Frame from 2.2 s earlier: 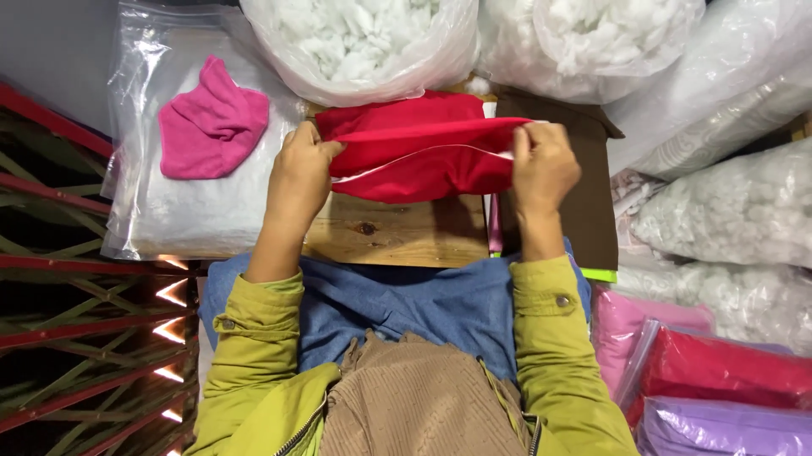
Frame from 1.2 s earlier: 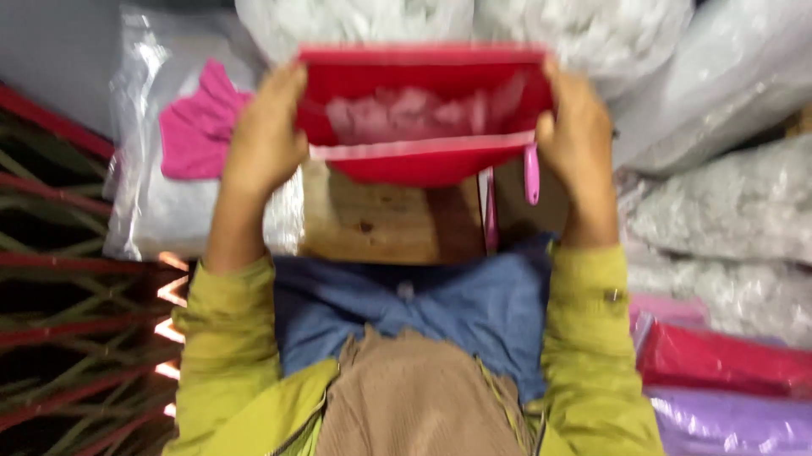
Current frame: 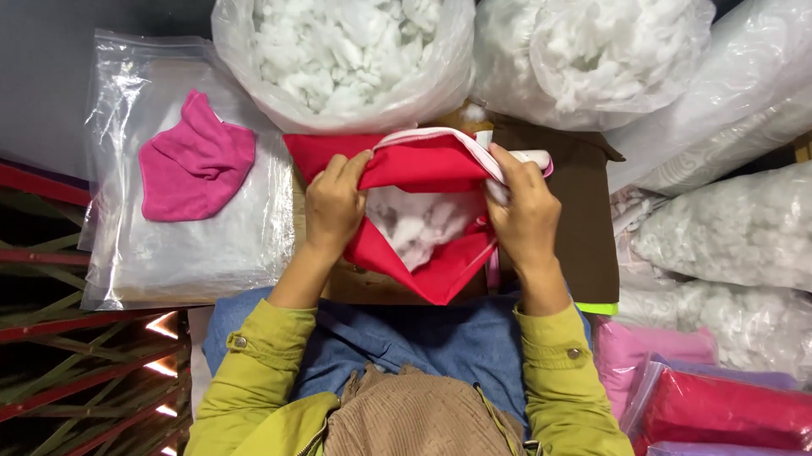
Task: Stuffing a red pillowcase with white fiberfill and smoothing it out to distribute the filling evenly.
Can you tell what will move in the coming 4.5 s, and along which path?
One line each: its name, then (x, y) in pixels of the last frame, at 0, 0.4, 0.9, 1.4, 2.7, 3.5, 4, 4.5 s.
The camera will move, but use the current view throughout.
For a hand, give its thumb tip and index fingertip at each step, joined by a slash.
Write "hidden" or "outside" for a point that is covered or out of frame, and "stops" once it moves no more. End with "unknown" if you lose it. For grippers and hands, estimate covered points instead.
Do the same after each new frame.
left hand: (360, 176)/(368, 156) (365, 223)/(360, 214) (360, 185)/(359, 176) (352, 197)/(362, 161) (371, 175)/(376, 187) (383, 200)/(382, 191) (383, 194)/(378, 191) (464, 259)/(469, 229)
right hand: (485, 179)/(491, 147) (448, 238)/(446, 199) (474, 197)/(469, 180) (472, 206)/(470, 204) (475, 192)/(479, 158) (468, 191)/(466, 165) (429, 208)/(430, 180) (483, 250)/(477, 220)

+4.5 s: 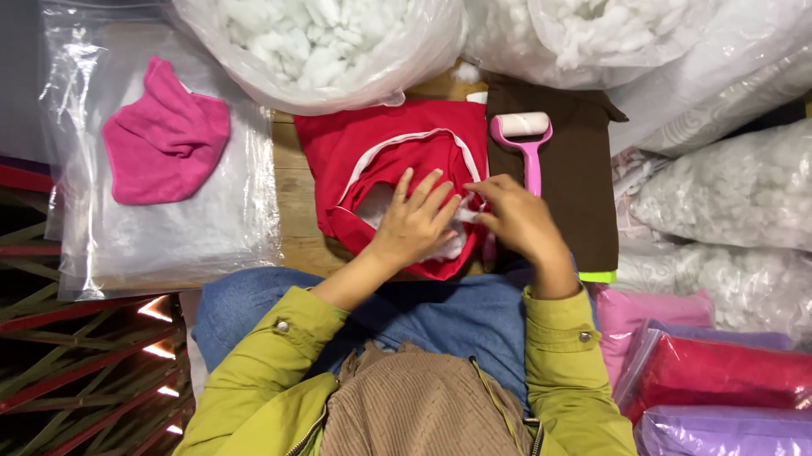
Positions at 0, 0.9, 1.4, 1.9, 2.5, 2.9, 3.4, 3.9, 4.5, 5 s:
red pillowcase with white zipper: (400, 184) (393, 184) (399, 168) stops
handful of white fiberfill: hidden hidden hidden hidden outside (409, 76) (431, 189) (429, 214) (422, 217) (421, 200)
left hand: (454, 231)/(458, 199) (363, 228)/(397, 172) (399, 208)/(400, 171) (347, 66)/(329, 23) (316, 7)/(321, 13) (364, 92)/(374, 91) (416, 251)/(419, 200) (414, 233)/(437, 204) (415, 230)/(432, 196) (409, 212)/(414, 177)
right hand: (474, 220)/(467, 188) (444, 186)/(437, 143) (424, 190)/(416, 142) (356, 51)/(342, 4) (379, 2)/outside (455, 101)/(434, 72) (447, 214)/(451, 181) (440, 214)/(428, 193) (432, 213)/(422, 188) (437, 213)/(429, 157)

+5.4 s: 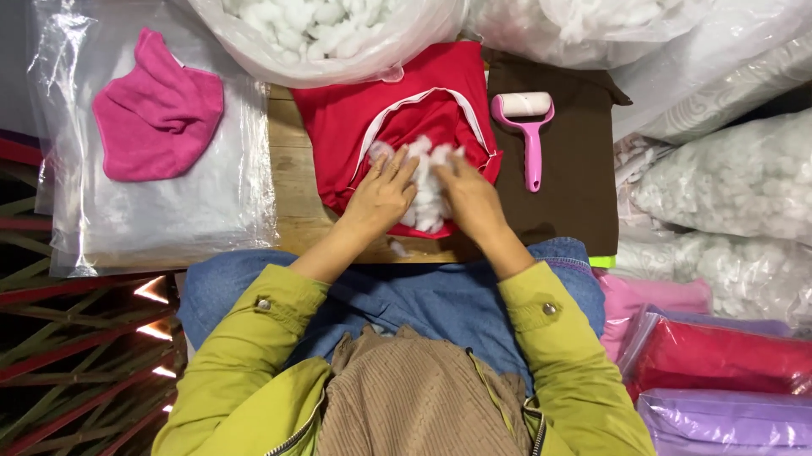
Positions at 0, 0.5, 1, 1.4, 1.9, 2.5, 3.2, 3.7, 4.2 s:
left hand: (416, 192)/(415, 184) (424, 183)/(422, 162) (395, 163)/(399, 163) (426, 189)/(418, 159) (411, 163)/(407, 166) (408, 194)/(419, 173) (407, 153)/(398, 102) outside outside
right hand: (447, 190)/(432, 171) (468, 172)/(455, 142) (460, 170)/(455, 153) (444, 185)/(450, 128) (460, 166)/(458, 150) (418, 175)/(420, 137) (422, 159)/(417, 131) outside outside

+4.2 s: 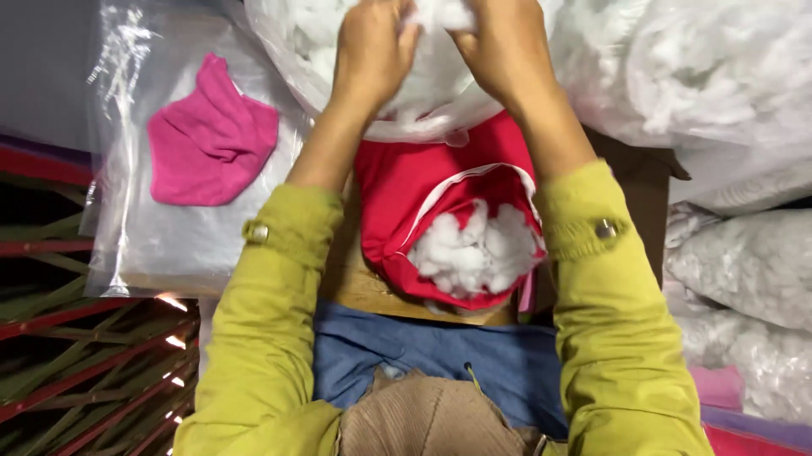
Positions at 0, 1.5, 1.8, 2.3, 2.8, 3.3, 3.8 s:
handful of white fiberfill: (439, 25) (504, 244) (481, 250) (485, 256) (492, 257) (469, 250) (469, 252)
left hand: (416, 26)/(409, 13) (458, 257)/(474, 242) (492, 280)/(474, 243) (452, 250)/(463, 238) (469, 282)/(481, 243) (440, 287)/(454, 245) (449, 265)/(461, 230)
right hand: (459, 28)/(466, 4) (531, 231)/(568, 197) (482, 258)/(498, 209) (521, 242)/(513, 225) (489, 277)/(524, 209) (478, 282)/(475, 221) (469, 270)/(485, 224)

